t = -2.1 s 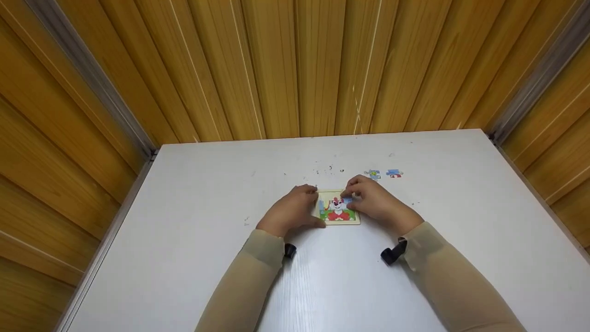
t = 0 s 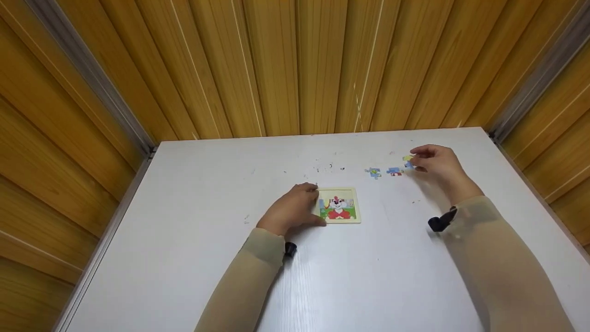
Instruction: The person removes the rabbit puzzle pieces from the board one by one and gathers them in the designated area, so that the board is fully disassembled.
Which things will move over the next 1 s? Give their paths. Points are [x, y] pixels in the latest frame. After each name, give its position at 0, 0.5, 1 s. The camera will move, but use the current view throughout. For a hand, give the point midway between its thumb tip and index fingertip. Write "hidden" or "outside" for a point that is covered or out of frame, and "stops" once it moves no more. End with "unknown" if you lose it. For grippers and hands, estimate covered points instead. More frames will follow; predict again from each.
blue puzzle piece with yellow sun: [408, 161] [416, 171] [415, 171]

